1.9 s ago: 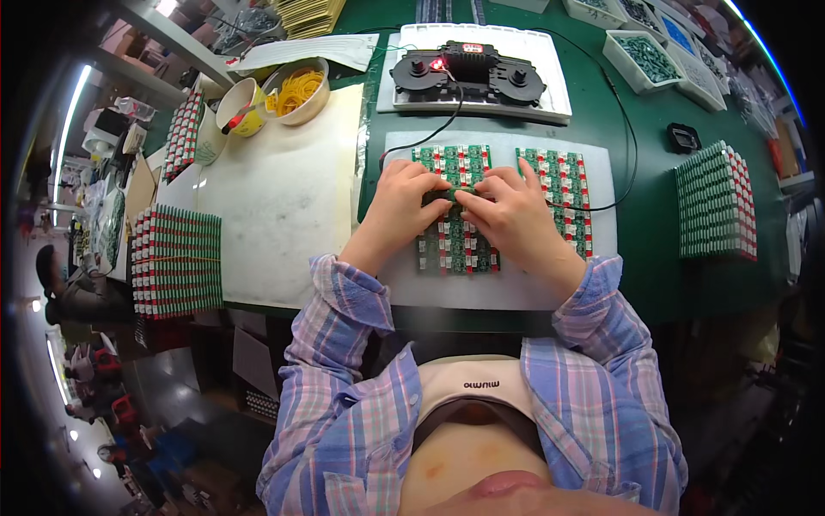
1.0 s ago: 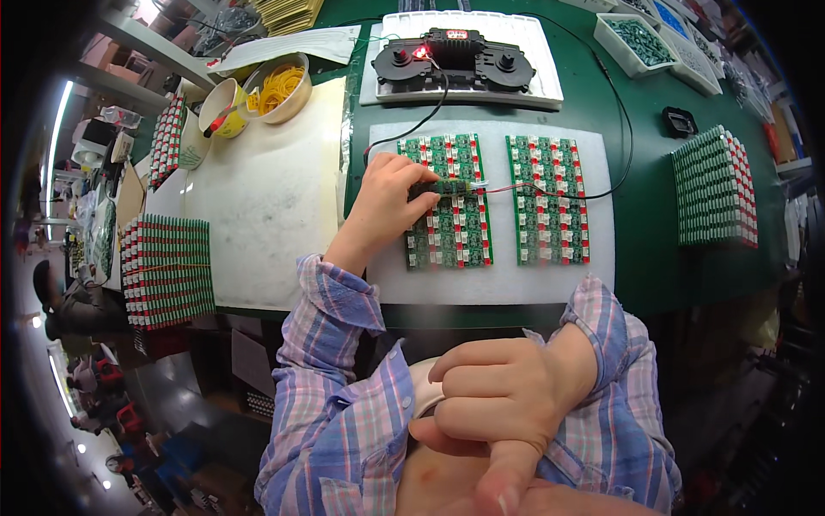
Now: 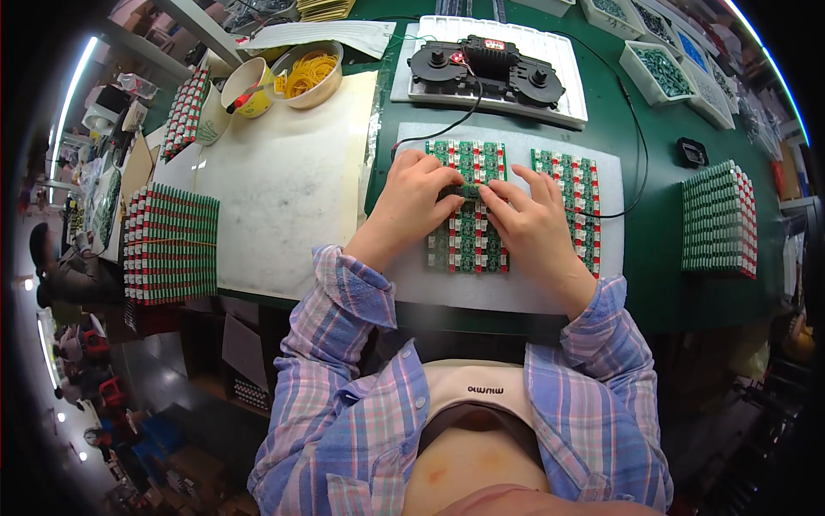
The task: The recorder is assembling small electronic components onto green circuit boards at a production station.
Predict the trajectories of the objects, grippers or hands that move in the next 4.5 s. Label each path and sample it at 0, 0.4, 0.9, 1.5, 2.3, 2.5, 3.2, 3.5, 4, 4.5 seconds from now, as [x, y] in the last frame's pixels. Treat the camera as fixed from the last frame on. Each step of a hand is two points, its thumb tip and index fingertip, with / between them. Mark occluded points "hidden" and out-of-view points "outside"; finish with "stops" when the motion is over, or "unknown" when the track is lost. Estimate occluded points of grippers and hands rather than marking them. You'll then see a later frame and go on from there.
small green wired test probe board: [464, 192] [469, 193] [468, 211] [469, 210] [468, 211] [467, 209] [467, 205] [471, 205] [469, 223] [462, 224]
left hand: [454, 199]/[456, 184] [456, 200]/[455, 187] [455, 220]/[454, 206] [452, 218]/[452, 205] [456, 220]/[454, 207] [456, 220]/[454, 207] [456, 213]/[460, 198] [456, 212]/[462, 198] [455, 232]/[461, 215] [453, 233]/[459, 217]
right hand: [496, 209]/[485, 189] [493, 200]/[486, 190] [495, 219]/[488, 211] [494, 222]/[486, 211] [492, 220]/[486, 208] [493, 220]/[486, 208] [490, 219]/[485, 205] [493, 217]/[488, 208] [492, 235]/[486, 224] [482, 244]/[482, 226]

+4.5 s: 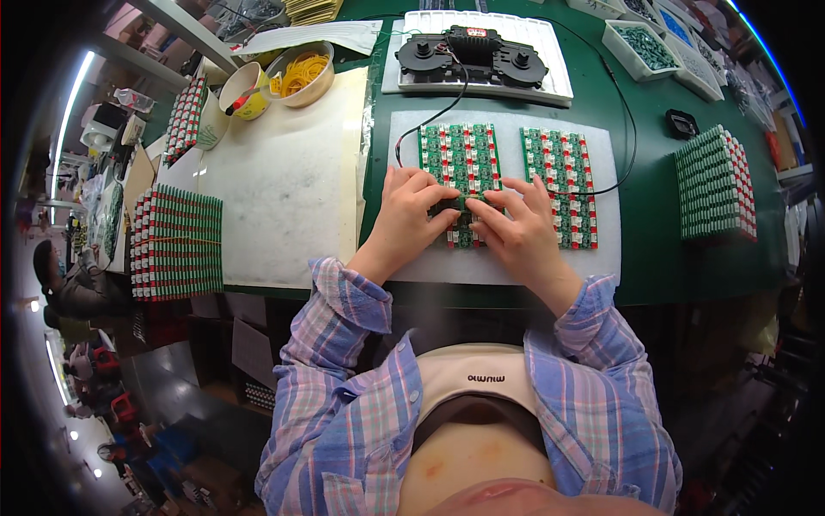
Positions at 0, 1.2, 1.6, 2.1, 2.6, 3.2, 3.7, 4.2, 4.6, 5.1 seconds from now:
small green wired test probe board: [458, 204] [460, 205] [461, 204] [463, 205] [465, 201] [465, 217] [454, 219] [455, 217] [462, 218] [465, 220]
left hand: [450, 214]/[454, 198] [454, 215]/[453, 202] [452, 216]/[453, 200] [454, 216]/[457, 202] [450, 210]/[453, 194] [455, 229]/[458, 213] [456, 229]/[459, 204] [429, 216]/[424, 187] [446, 227]/[451, 207] [451, 228]/[457, 209]

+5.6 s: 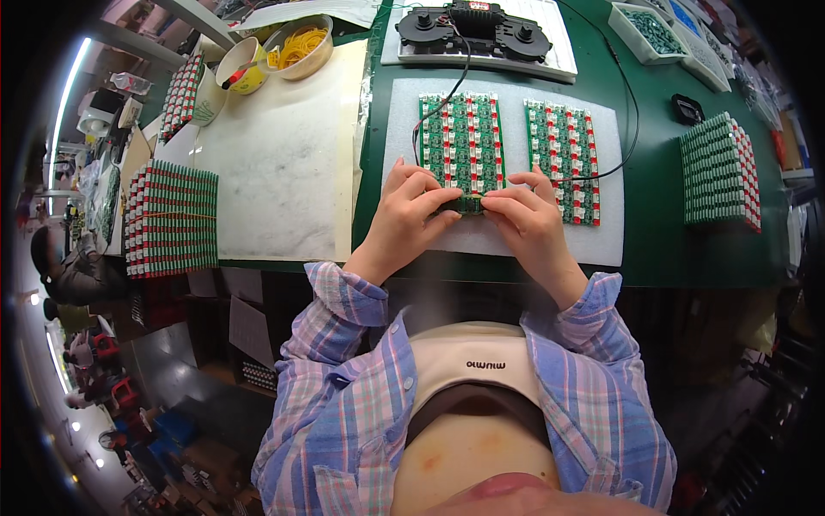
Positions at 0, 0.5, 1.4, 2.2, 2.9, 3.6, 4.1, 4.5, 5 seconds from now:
small green wired test probe board: [468, 204] [465, 206] [475, 208] [460, 199] [468, 205] [471, 206] [442, 202] [449, 209] [451, 211]
left hand: [454, 215]/[459, 196] [455, 216]/[459, 199] [459, 232]/[469, 196] [448, 212]/[455, 187] [455, 216]/[462, 193] [454, 212]/[460, 197] [428, 215]/[438, 194] [435, 225]/[441, 205] [435, 224]/[441, 204]
right hand: [490, 213]/[485, 205] [487, 219]/[482, 206] [597, 430]/[182, 241] outside [494, 223]/[483, 204] [492, 215]/[485, 205] [468, 211]/[461, 201] [471, 219]/[463, 209] [471, 222]/[462, 212]

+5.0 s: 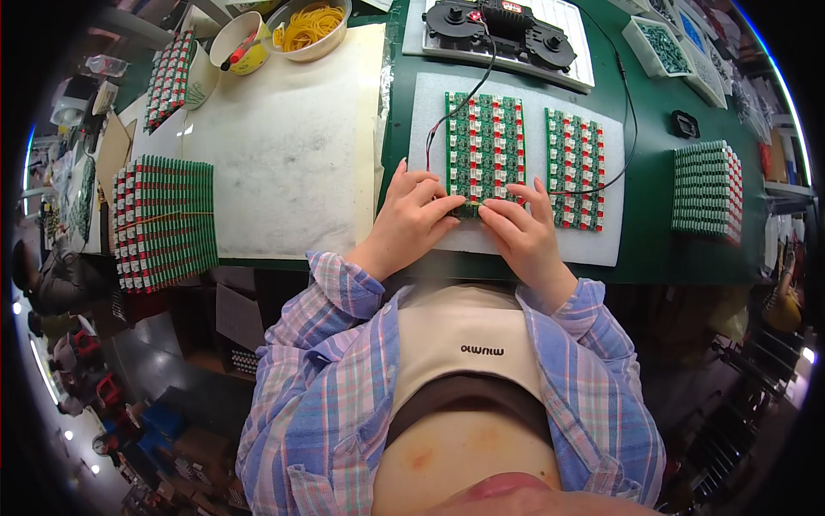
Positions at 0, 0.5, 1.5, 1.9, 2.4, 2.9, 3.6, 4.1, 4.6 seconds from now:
small green wired test probe board: [468, 210] [463, 208] [459, 201] [448, 197] [446, 196] [458, 199] [463, 187] [459, 190] [456, 189]
left hand: [451, 221]/[459, 203] [448, 217]/[459, 197] [431, 116]/[434, 103] [436, 215]/[450, 188] [433, 211]/[445, 187] [444, 211]/[456, 192] [444, 197]/[457, 177] stops
right hand: [486, 222]/[480, 212] [479, 222]/[474, 203] [481, 211]/[477, 199] [471, 217]/[463, 201] [471, 217]/[463, 199] [481, 214]/[472, 201] [482, 196]/[480, 189] [478, 202]/[473, 189] [475, 203]/[471, 185]

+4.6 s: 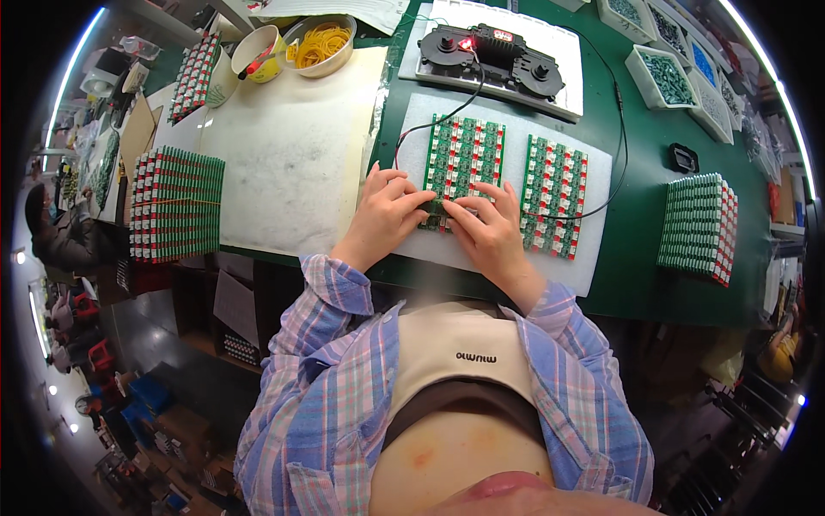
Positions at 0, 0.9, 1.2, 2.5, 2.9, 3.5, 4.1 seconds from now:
right hand: [452, 222]/[447, 204] [460, 228]/[454, 214] [460, 221]/[453, 211] [453, 210]/[448, 194] [459, 207]/[457, 193] stops

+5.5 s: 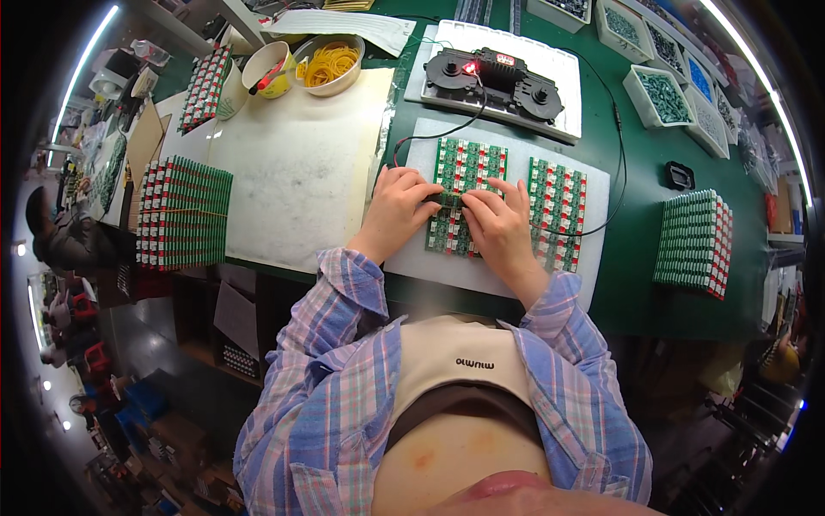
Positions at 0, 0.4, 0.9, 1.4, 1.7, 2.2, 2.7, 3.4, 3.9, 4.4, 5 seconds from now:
small green wired test probe board: [447, 200] [446, 200] [446, 199] [451, 189] [449, 182] [448, 184] [447, 181] [445, 184] [447, 182] [454, 169] [445, 169]
left hand: [432, 207]/[438, 191] [432, 208]/[439, 190] [434, 207]/[441, 191] [436, 196]/[442, 183] [438, 189]/[442, 175] [436, 190]/[441, 177] [438, 190]/[442, 176] [433, 191]/[440, 176] [435, 189]/[442, 176] [439, 173]/[445, 160] [438, 175]/[444, 162]
right hand: [464, 212]/[461, 197] [466, 214]/[464, 199] [466, 218]/[460, 203] [466, 202]/[462, 191] [467, 192]/[463, 185] [466, 197]/[462, 184] [466, 196]/[461, 178] [465, 201]/[462, 182] [468, 195]/[463, 183] [469, 179]/[465, 170] [464, 185]/[459, 170]

